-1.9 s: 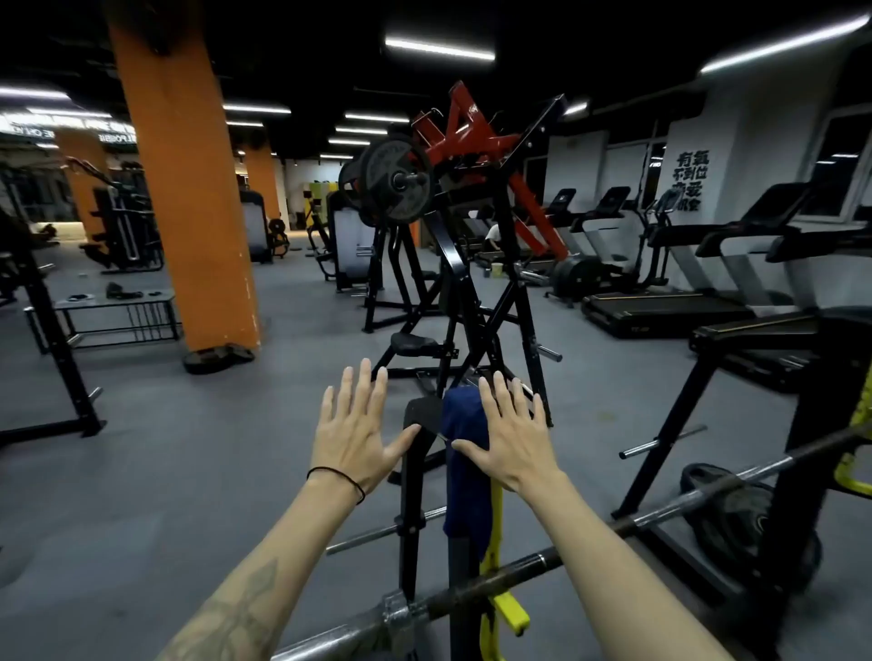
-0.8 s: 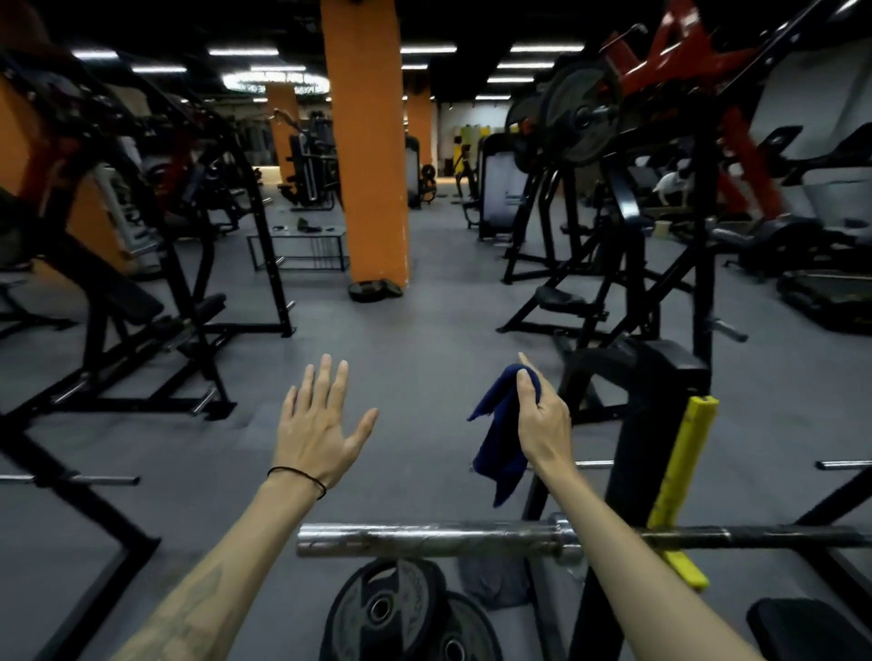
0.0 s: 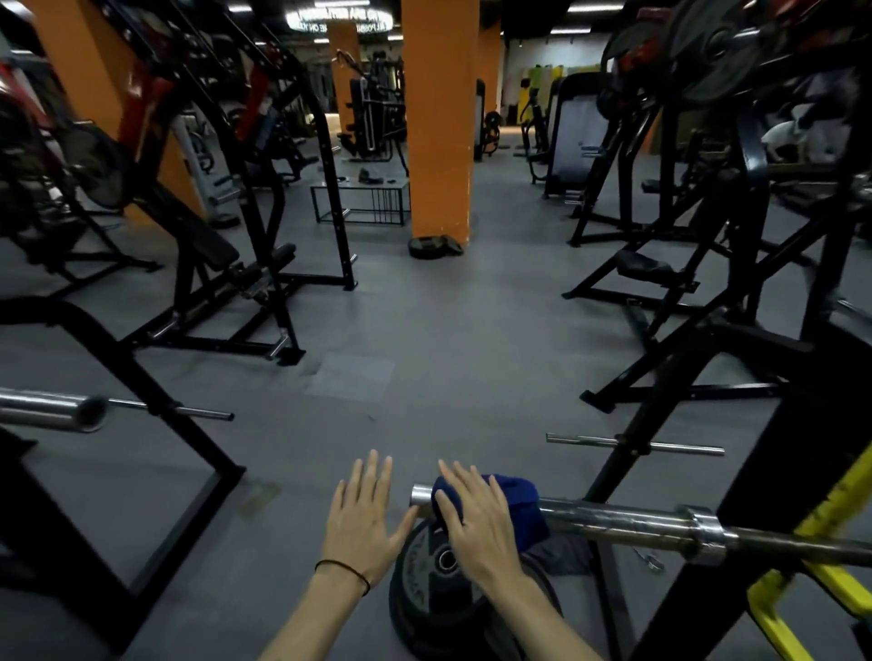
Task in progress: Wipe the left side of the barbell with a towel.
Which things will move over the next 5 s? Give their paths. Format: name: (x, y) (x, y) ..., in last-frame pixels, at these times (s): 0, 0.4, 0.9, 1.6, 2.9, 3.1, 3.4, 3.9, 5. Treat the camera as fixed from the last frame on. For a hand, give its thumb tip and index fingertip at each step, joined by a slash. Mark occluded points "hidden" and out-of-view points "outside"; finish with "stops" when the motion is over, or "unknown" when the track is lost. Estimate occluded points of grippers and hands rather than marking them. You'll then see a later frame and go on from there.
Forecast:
blue towel: (512, 507) (510, 503) (412, 578) (414, 533) (458, 518) (444, 497) (434, 503) (438, 533) (444, 501)
left hand: (412, 503)/(383, 474) (383, 488)/(361, 460) (374, 500)/(358, 464) (387, 507)/(374, 478) (412, 472)/(417, 493) (413, 464)/(417, 500) (393, 471)/(401, 481) (392, 477)/(381, 456) (396, 487)/(384, 454)
right hand: (446, 492)/(440, 456) (447, 520)/(454, 479) (427, 530)/(440, 489) (425, 503)/(433, 469) (479, 502)/(490, 472) (414, 517)/(424, 476) (404, 523)/(413, 481) (460, 500)/(475, 472) (421, 509)/(437, 475)

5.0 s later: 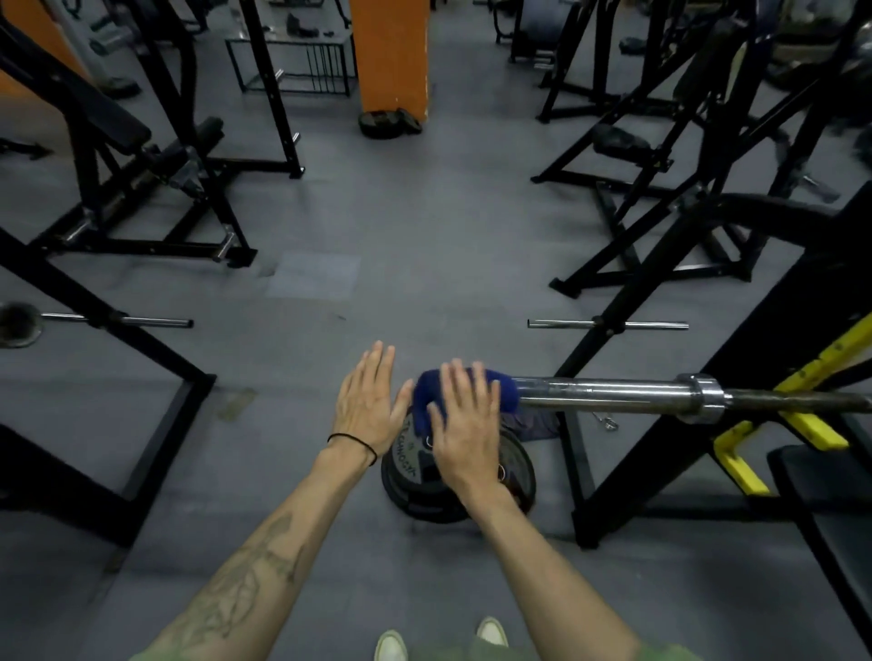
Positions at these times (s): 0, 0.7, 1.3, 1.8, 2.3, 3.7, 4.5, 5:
blue towel: (456, 391) (456, 388) (484, 394) (452, 392) (483, 408) (513, 393) (522, 394) (487, 407)
left hand: (410, 382)/(387, 350) (418, 380)/(404, 348) (431, 353)/(434, 384) (424, 354)/(417, 358) (431, 357)/(415, 351) (440, 356)/(431, 374) (436, 370)/(427, 357) (448, 377)/(435, 357)
right hand: (436, 401)/(449, 366) (434, 414)/(440, 373) (494, 394)/(512, 364) (453, 412)/(454, 372) (507, 389)/(522, 364) (490, 392)/(503, 360) (548, 392)/(564, 364) (485, 405)/(486, 367)

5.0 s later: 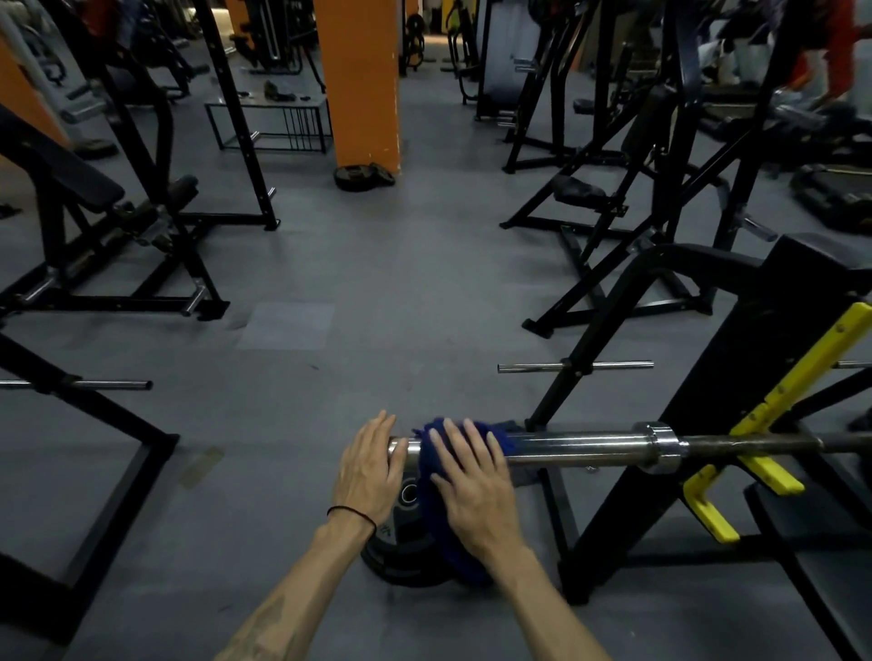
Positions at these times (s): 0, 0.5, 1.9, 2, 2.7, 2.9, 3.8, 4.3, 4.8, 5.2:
blue towel: (443, 470) (471, 474) (499, 481) (493, 442) (473, 490) (471, 434) (519, 443) (475, 457) (466, 460) (485, 452)
left hand: (401, 440)/(391, 417) (404, 401)/(395, 427) (425, 440)/(413, 452) (426, 432)/(406, 456) (422, 428)/(405, 424) (422, 430)/(409, 428) (432, 436)/(415, 447) (433, 425)/(417, 424) (447, 426)/(435, 420) (442, 435)/(429, 414)
right hand: (441, 468)/(441, 427) (507, 436)/(513, 414) (530, 445)/(543, 421) (466, 450)/(476, 419) (493, 457)/(495, 421) (453, 468)/(458, 430) (492, 449)/(511, 418) (502, 459)/(507, 423) (471, 473)/(472, 432) (510, 467)/(512, 427)

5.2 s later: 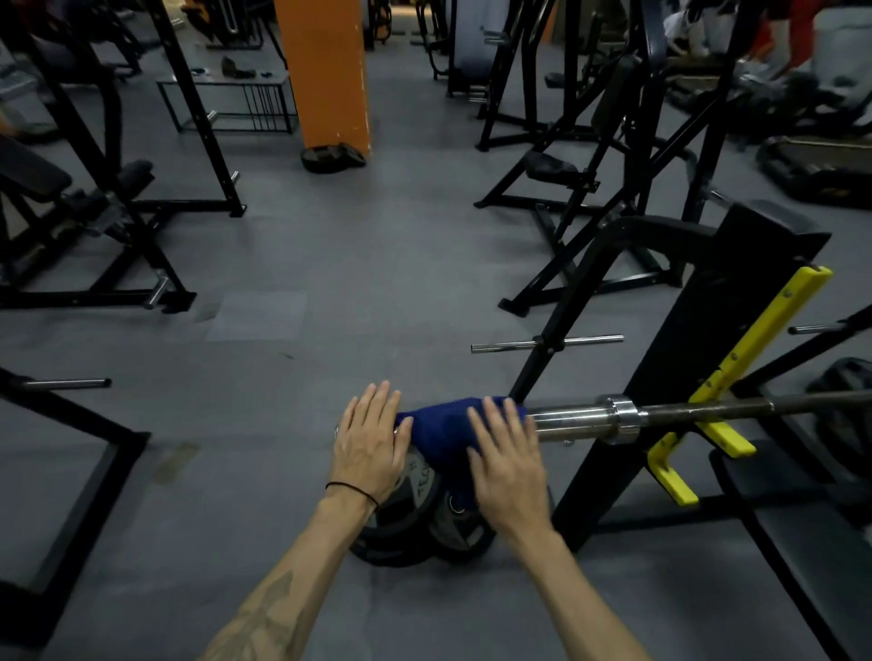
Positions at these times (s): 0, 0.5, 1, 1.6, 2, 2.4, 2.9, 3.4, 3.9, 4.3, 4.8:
blue towel: (447, 433) (493, 423) (522, 414) (512, 441) (522, 438) (562, 413) (526, 449) (582, 421) (527, 415) (551, 427) (511, 429)
left hand: (403, 418)/(392, 399) (408, 422)/(396, 400) (431, 423)/(419, 419) (441, 408)/(424, 427) (454, 408)/(432, 395) (459, 409)/(438, 403) (479, 419)/(462, 397) (478, 399)/(458, 433) (475, 419)/(457, 405) (472, 419)/(456, 401) (464, 427)/(450, 399)
right hand: (472, 446)/(474, 407) (512, 427)/(526, 398) (472, 426)/(485, 393) (549, 418)/(555, 396) (558, 415)/(566, 395) (546, 404)/(552, 388) (540, 437)/(546, 396) (519, 423)/(535, 395) (547, 439)/(554, 397) (562, 432)/(582, 396) (523, 453)/(528, 407)

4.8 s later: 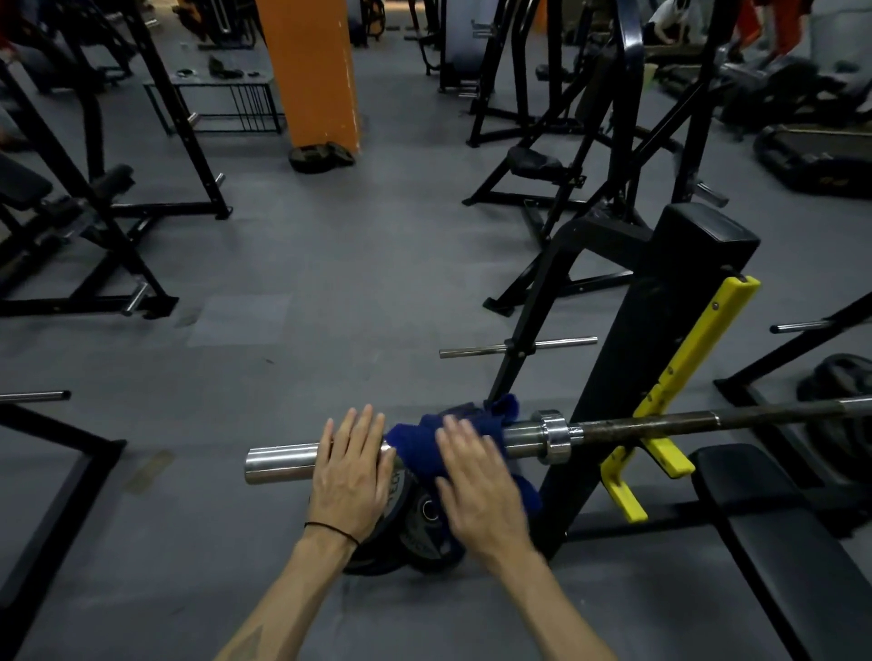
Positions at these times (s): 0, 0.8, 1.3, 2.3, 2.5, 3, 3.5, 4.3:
blue towel: (433, 450) (514, 446) (447, 439) (474, 457) (516, 449) (434, 460) (503, 448) (480, 440)
left hand: (384, 448)/(375, 417) (370, 428)/(363, 429) (366, 442)/(355, 431) (373, 403)/(360, 423) (371, 427)/(362, 426) (374, 450)/(364, 429) (380, 452)/(372, 429) (375, 400)/(366, 422)
right hand: (446, 475)/(452, 426) (448, 460)/(483, 417) (452, 468)/(468, 419) (423, 481)/(435, 426) (436, 472)/(474, 425) (457, 481)/(460, 430) (424, 484)/(449, 430) (415, 448)/(427, 419)

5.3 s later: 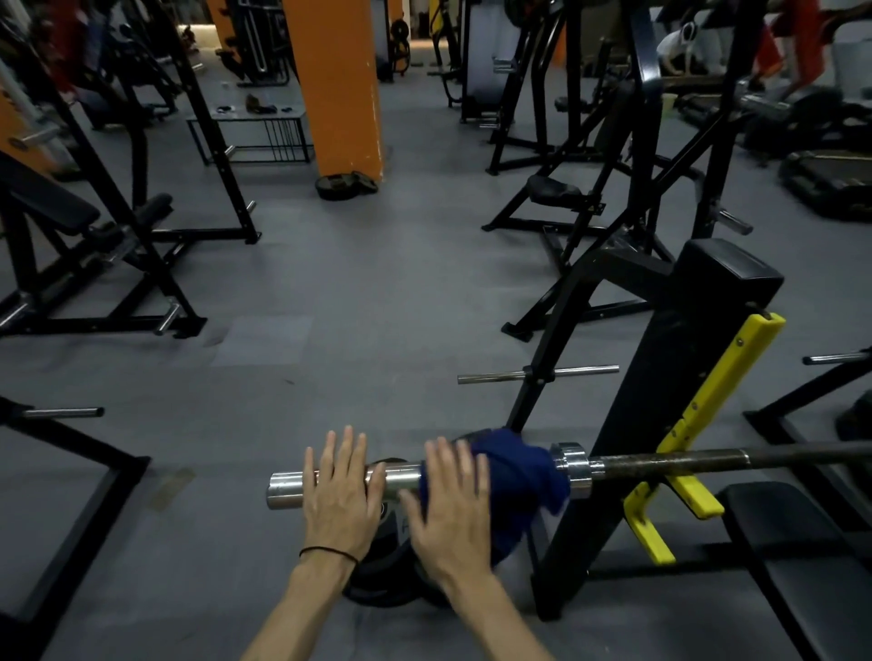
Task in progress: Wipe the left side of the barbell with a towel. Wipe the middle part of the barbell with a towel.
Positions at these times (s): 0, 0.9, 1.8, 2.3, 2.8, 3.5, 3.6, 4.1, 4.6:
blue towel: (510, 480) (530, 468) (492, 486) (528, 479) (543, 475) (768, 488) (788, 485) (841, 472) (767, 471)
left hand: (377, 460)/(357, 446) (399, 467)/(391, 455) (420, 451)/(406, 433) (445, 483)/(424, 458) (457, 455)/(435, 421) (622, 443)/(582, 408) (642, 443)/(599, 409) (663, 451)/(611, 424) (629, 464)/(581, 438)
right hand: (411, 481)/(435, 444) (488, 462)/(511, 436) (492, 466)/(507, 434) (445, 492)/(449, 448) (596, 426)/(569, 409) (838, 424)/(792, 405) outside/(825, 398) (726, 448)/(702, 416) (672, 469)/(663, 432)

